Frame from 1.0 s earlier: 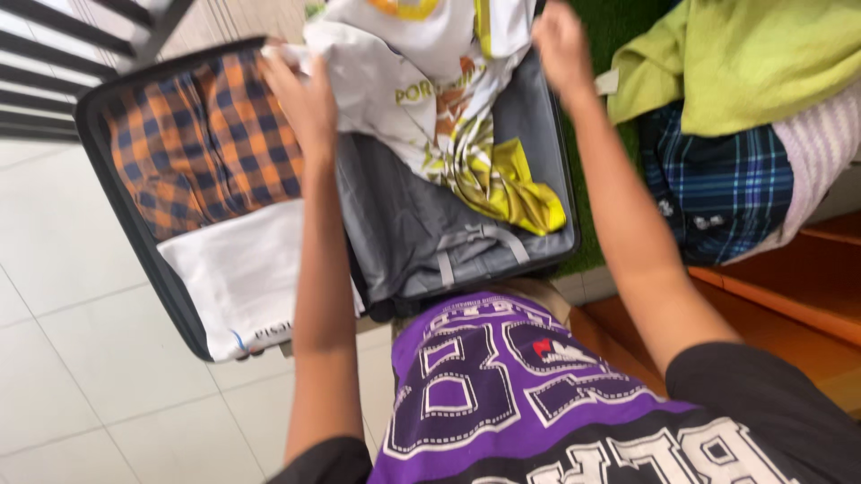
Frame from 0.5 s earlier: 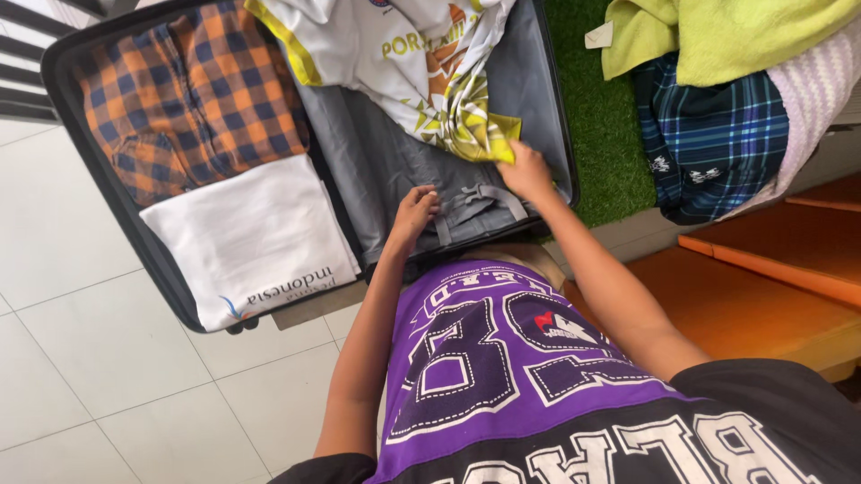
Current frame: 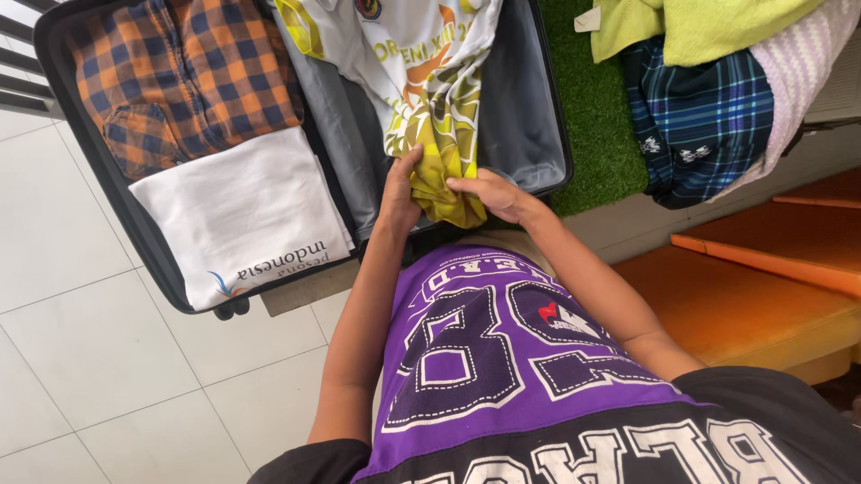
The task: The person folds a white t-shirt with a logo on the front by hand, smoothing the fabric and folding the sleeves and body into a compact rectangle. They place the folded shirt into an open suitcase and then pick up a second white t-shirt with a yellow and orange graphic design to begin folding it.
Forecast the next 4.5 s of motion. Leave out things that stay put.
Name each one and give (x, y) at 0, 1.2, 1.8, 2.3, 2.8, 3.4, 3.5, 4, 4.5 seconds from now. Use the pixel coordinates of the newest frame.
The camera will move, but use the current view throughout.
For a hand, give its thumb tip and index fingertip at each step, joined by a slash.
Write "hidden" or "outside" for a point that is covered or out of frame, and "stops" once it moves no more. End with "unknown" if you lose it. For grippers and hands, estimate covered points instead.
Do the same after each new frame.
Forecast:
white jersey with yellow and orange graphic: (420, 74) (422, 104) (413, 110) (412, 115) (444, 134) (444, 136) (444, 136) (443, 106) (448, 97)
left hand: (415, 147)/(425, 138) (375, 160)/(381, 148) (398, 178)/(406, 169) (358, 176)/(355, 156) (362, 236)/(354, 230) (363, 224)/(346, 227) (363, 199)/(347, 196) (402, 81)/(352, 30) (358, 31)/(353, 30)
right hand: (455, 175)/(438, 176) (488, 164)/(467, 158) (437, 188)/(433, 191) (504, 149)/(489, 145) (606, 179)/(603, 183) (562, 160)/(572, 148) (536, 152)/(544, 137) (488, 158)/(489, 156) (492, 160)/(491, 160)

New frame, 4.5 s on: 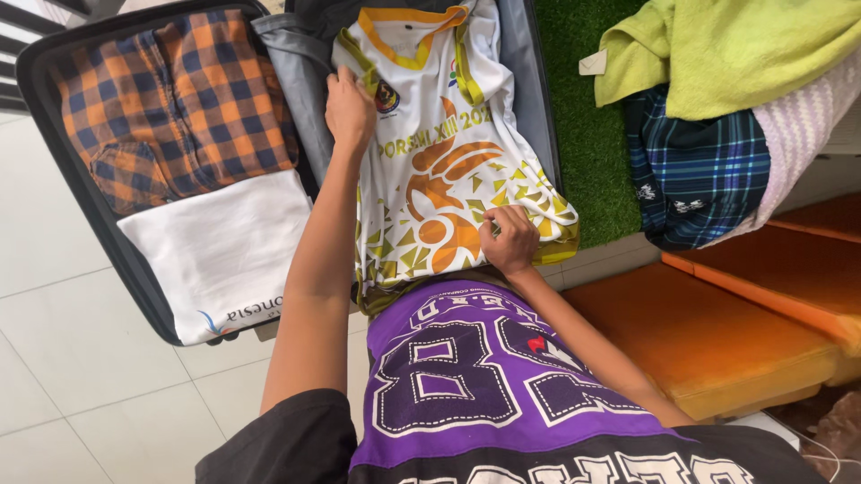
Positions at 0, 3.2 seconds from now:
white jersey with yellow and orange graphic: (447, 151) (442, 109)
left hand: (357, 78)/(352, 76) (304, 7)/outside
right hand: (490, 218)/(488, 218) outside

